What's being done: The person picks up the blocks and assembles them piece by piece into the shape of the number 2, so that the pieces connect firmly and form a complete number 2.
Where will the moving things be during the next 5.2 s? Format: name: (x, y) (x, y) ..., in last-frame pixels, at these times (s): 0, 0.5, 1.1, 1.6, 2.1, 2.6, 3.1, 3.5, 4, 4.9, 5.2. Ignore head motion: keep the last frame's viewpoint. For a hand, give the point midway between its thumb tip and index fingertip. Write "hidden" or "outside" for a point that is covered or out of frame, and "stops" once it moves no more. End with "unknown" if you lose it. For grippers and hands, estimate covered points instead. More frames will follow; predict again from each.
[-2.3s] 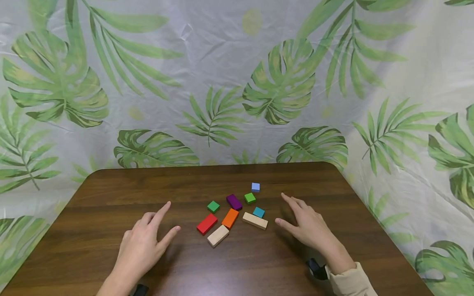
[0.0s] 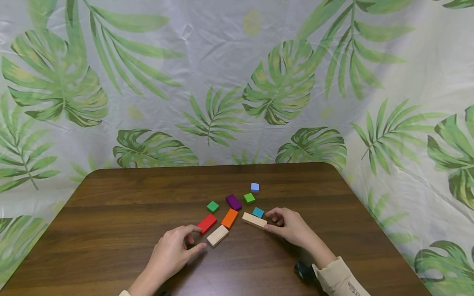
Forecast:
short wide natural wood block: (218, 236) (218, 236) (218, 236) (218, 236) (218, 236) (218, 236) (218, 235) (218, 235) (217, 238) (216, 250) (216, 252)
left hand: (208, 239) (210, 240) (212, 241) (212, 241) (214, 243) (215, 244) (216, 244) (216, 243) (213, 244) (209, 252) (210, 254)

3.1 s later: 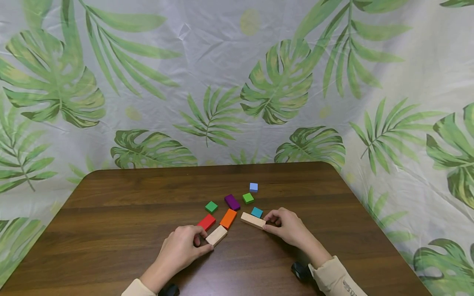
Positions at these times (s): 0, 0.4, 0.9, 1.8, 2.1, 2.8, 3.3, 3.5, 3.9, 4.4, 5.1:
short wide natural wood block: (216, 236) (216, 235) (215, 238) (214, 251) stops
long narrow natural wood block: (253, 220) (253, 220) (253, 220) (253, 220) (253, 220) (253, 221) (254, 228) (253, 231) (251, 236) (248, 243) (242, 248)
left hand: (214, 244) (214, 244) (212, 244) (208, 253) stops
right hand: (267, 224) (267, 225) (266, 225) (266, 224) (266, 224) (266, 224) (266, 227) (266, 229) (264, 235) (261, 241) (256, 247)

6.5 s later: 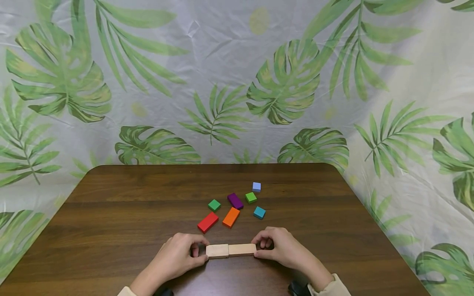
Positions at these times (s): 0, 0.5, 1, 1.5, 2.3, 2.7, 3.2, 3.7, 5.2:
right hand: (256, 249) (256, 249) (256, 246) (257, 236) (248, 224) (240, 220) (236, 217) (234, 216) (218, 215)

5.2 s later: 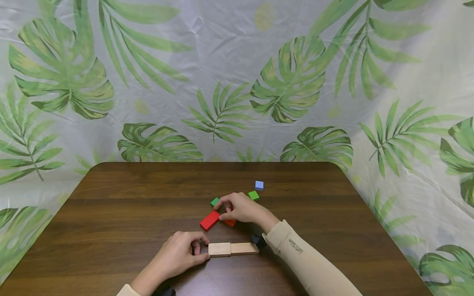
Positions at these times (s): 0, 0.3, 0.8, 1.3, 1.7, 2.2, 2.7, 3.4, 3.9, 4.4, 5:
red rectangular block: (210, 220) (210, 220) (211, 220) (212, 222) (214, 224) (216, 228) (215, 231) stops
right hand: (220, 213) (219, 214) (218, 215) (220, 217) (222, 219) (224, 223) (223, 225) stops

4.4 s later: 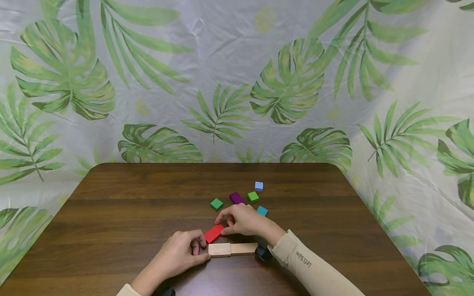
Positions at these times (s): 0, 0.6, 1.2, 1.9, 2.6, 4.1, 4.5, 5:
left hand: (212, 251) (216, 242) stops
right hand: (222, 228) (223, 228) (227, 222) (238, 213) (239, 213) (236, 217) unknown

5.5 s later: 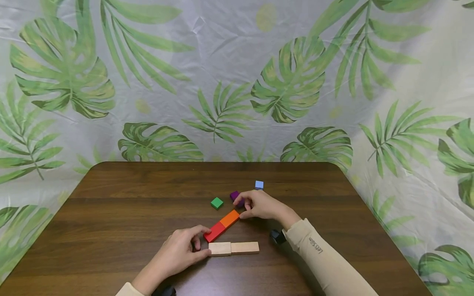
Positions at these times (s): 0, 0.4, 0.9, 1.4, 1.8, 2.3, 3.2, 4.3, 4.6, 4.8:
teal square block: hidden (261, 213) (261, 213) (262, 211) (262, 211) (262, 211) (255, 209) (244, 206) (241, 206) (239, 206)
right hand: (240, 210) (248, 204) (259, 203) (265, 208) (265, 210) (264, 211) (257, 209) (245, 207) (243, 207) (241, 206)

